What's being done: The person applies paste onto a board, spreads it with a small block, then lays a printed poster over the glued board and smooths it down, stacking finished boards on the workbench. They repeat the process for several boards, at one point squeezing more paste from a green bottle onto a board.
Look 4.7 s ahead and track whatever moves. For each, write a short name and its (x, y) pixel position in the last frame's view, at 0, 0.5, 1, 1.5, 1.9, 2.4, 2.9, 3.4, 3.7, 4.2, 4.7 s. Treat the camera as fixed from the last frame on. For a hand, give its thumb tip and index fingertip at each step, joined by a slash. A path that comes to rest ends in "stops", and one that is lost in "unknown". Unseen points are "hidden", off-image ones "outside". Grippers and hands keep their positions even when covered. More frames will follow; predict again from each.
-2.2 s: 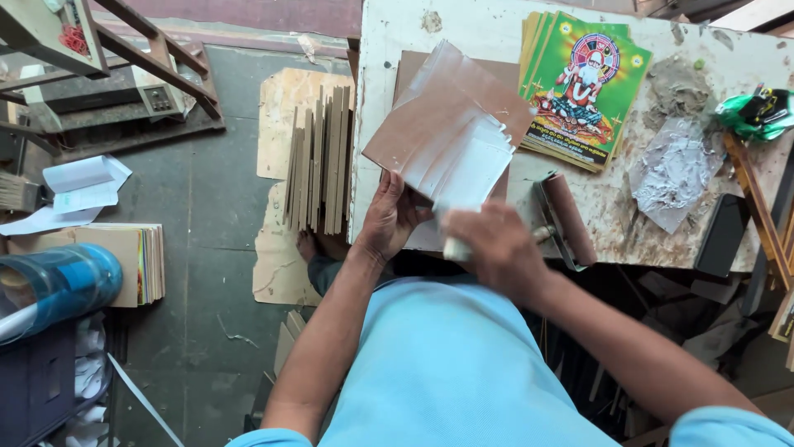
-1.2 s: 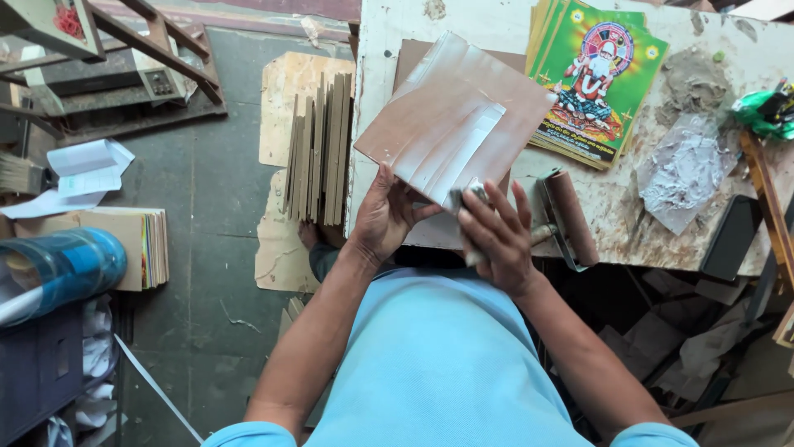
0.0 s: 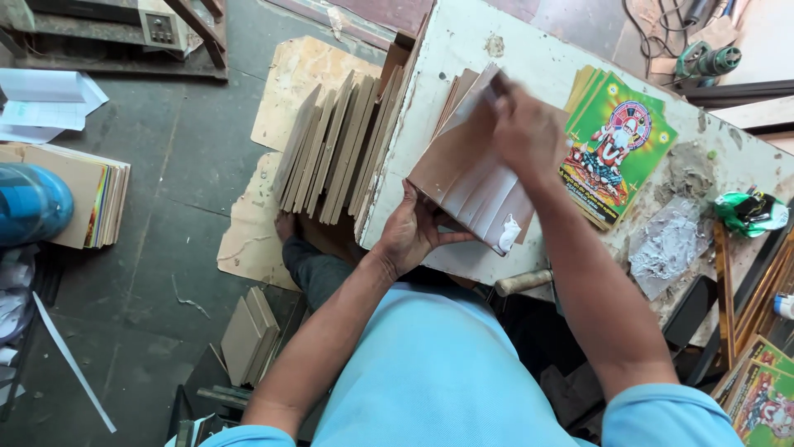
small flat paste scraper: (500, 84) (512, 71) (499, 123) (488, 193) (433, 205) (437, 207) (447, 215) (464, 213) (508, 185) (573, 161) (495, 229)
left hand: (404, 178)/(452, 174) (398, 180)/(447, 175) (400, 182)/(451, 183) (397, 180)/(446, 181) (396, 182)/(444, 183) (402, 179)/(446, 181) (401, 182)/(447, 182) (410, 188)/(446, 181) (416, 188)/(452, 182) (431, 197)/(446, 181) (427, 196)/(440, 178)
right hand: (502, 98)/(503, 81) (516, 80)/(512, 70) (516, 130)/(503, 115) (492, 199)/(485, 187) (463, 217)/(444, 200) (460, 227)/(442, 207) (477, 238)/(459, 222) (488, 231)/(473, 208) (517, 214)/(509, 186) (584, 186)/(583, 161) (527, 250)/(506, 232)

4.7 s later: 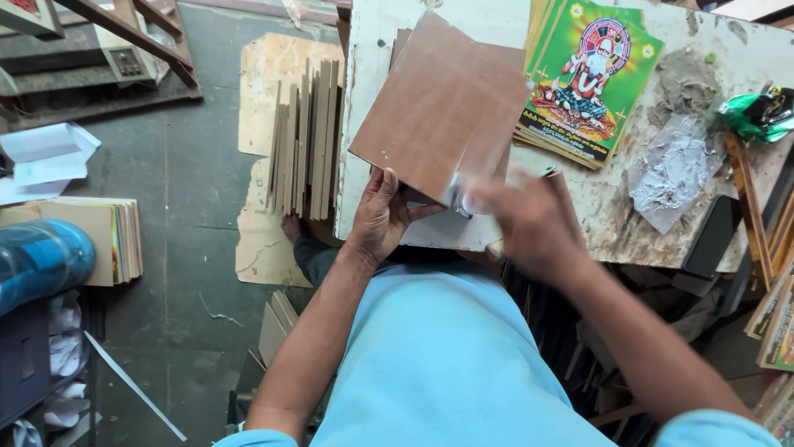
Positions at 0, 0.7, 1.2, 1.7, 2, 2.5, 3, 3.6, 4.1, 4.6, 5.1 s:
brown paste-coated board: (440, 112) (446, 109) (446, 120) (460, 117) (471, 120) hidden hidden hidden hidden hidden hidden
small flat paste scraper: (464, 194) (693, 206) (655, 205) stops
green printed poster: (588, 81) (588, 81) (588, 81) (577, 93) (702, 45) (499, 91) (482, 100) (477, 92) (466, 95) stops
left hand: (388, 172)/(402, 150) (405, 177)/(408, 175) (409, 189)/(411, 203) (411, 194)/(425, 193) (426, 204)/(436, 203) (419, 169)/(413, 169) (406, 167)/(395, 166) (400, 165)/(394, 166) (394, 165)/(388, 164) stops
right hand: (500, 210)/(472, 195) (694, 219)/(690, 215) (589, 152)/(611, 160) (601, 158)/(608, 159) (691, 144)/(693, 154) (537, 185)/(540, 185) (515, 188)/(516, 189) (515, 179)/(517, 180) (509, 180)/(512, 181) stops

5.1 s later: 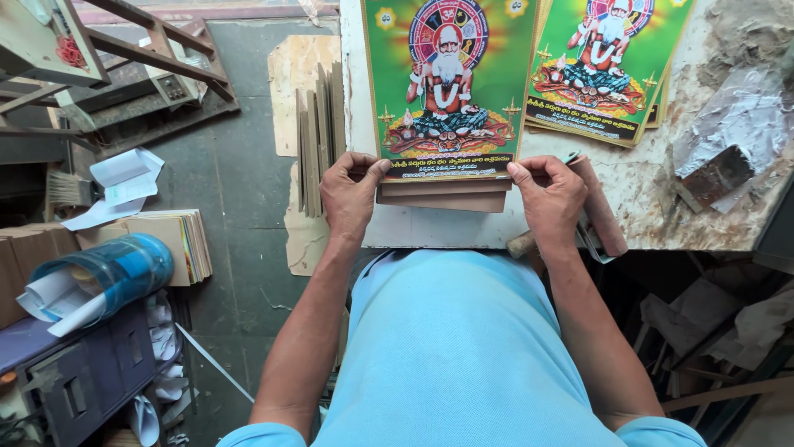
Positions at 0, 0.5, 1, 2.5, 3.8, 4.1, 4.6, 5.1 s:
green printed poster: (448, 79) (445, 80) (443, 91) (446, 97) (434, 103) stops
left hand: (385, 162)/(379, 164) (382, 162)/(375, 164) (382, 161)/(376, 163) (382, 163)/(377, 171) (368, 32)/(361, 34) stops
right hand: (511, 165)/(519, 167) (508, 166)/(516, 168) (510, 166)/(515, 169) (511, 172)/(514, 172) (498, 18)/(514, 16) stops

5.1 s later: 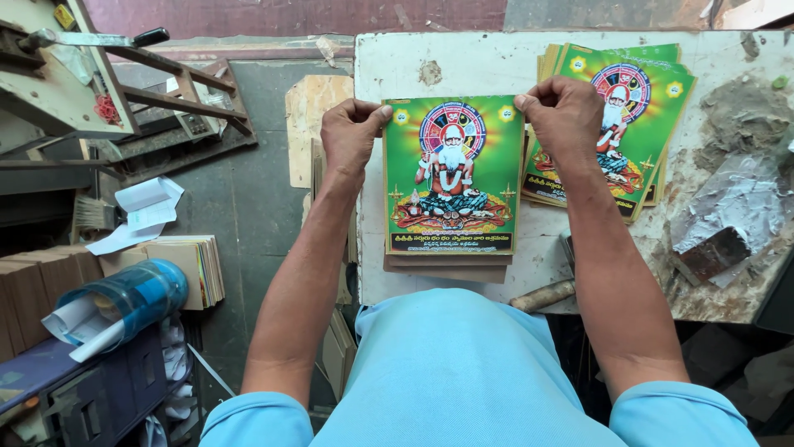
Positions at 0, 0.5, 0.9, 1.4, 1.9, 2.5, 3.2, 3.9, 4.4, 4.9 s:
green printed poster: (452, 174) (452, 176) (452, 166) (456, 190) (467, 158) (467, 171) (459, 177) (470, 178) (470, 165) (470, 165)
hand roller with wooden handle: (552, 289) (552, 289) (552, 289) (552, 289) (552, 289) (552, 289) (595, 295) (481, 216) (476, 252) (499, 240)
left hand: (388, 109)/(383, 111) (390, 110)/(384, 113) (390, 104)/(380, 109) (397, 203)/(388, 200) (405, 226)/(391, 209) (405, 249)/(397, 221) (413, 270)/(383, 227) (417, 263)/(387, 220) (394, 262)/(372, 210) (428, 133)/(406, 88)
right hand: (520, 100)/(527, 101) (521, 102)/(529, 102) (520, 117)/(549, 105) (520, 228)/(538, 234) (519, 234)/(537, 242) (521, 244)/(522, 222) (578, 296)/(588, 286) (531, 186)/(533, 186) (506, 210)/(513, 212) (512, 200)/(517, 208)

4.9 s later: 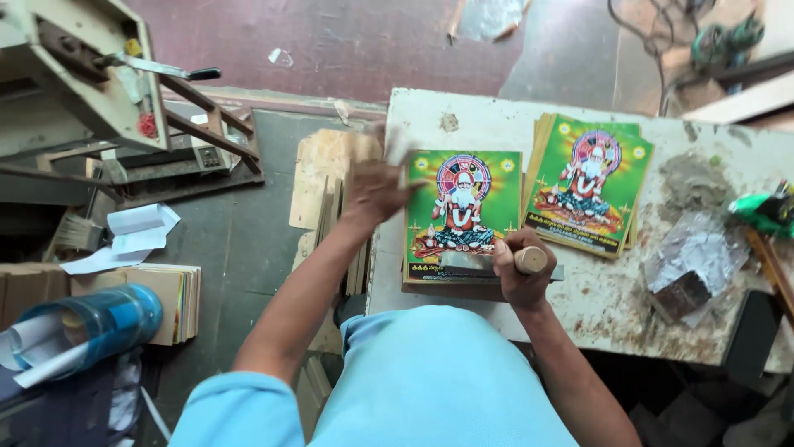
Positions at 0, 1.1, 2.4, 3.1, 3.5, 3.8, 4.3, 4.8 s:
green printed poster: (463, 211) (456, 227) (458, 230) (466, 223) (459, 227) (457, 228) (453, 228) (449, 232)
hand roller with wooden handle: (496, 264) (436, 360) (397, 426) (333, 271) (386, 178) (501, 157) (524, 207) (531, 379)
left hand: (430, 183)/(413, 147) (423, 317)/(390, 238) (427, 311)/(356, 266) (453, 327)/(460, 303) (445, 324)/(460, 306) (444, 326)/(460, 312) (449, 324)/(465, 311) (440, 323)/(456, 311)
right hand: (500, 242)/(504, 249) (488, 284)/(488, 290) (442, 285)/(448, 293) (389, 184)/(396, 191) (417, 108)/(431, 124) (539, 108)/(542, 123) (570, 132)/(550, 139) (538, 250)/(526, 260)

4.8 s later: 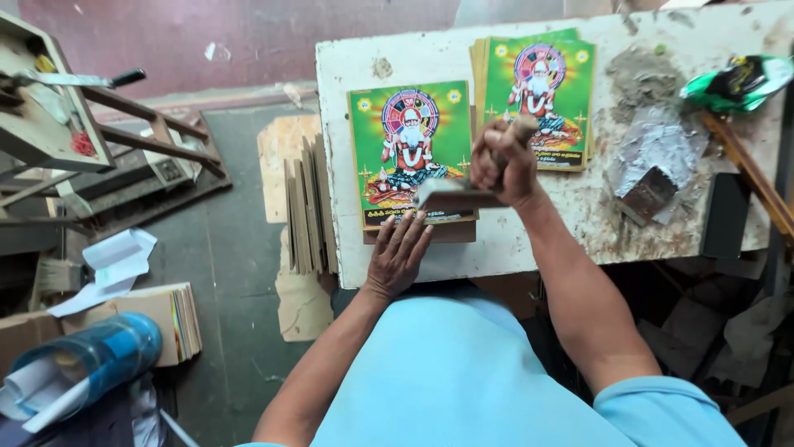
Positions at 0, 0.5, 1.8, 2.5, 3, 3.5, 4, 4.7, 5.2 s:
green printed poster: (412, 154) (414, 148) (413, 147) (421, 159) (424, 143) (403, 159) (415, 164) (642, 195) outside
hand roller with wooden handle: (471, 191) (445, 203) (389, 225) (398, 36) (410, 175) (522, 229) (614, 252) stops
left hand: (420, 242)/(430, 225) (394, 228)/(335, 191) (383, 250)/(341, 189) (396, 226)/(344, 185) (368, 225)/(330, 186) (375, 208)/(355, 204) (359, 201)/(358, 188) (424, 201)/(422, 195) (400, 208)/(370, 183)
right hand: (490, 134)/(482, 148) (459, 173)/(456, 177) (407, 201)/(413, 208) outside (456, 136)/(416, 135) (541, 228)/(541, 230) (490, 277)/(517, 227) (684, 277)/(661, 265) outside/(788, 351)

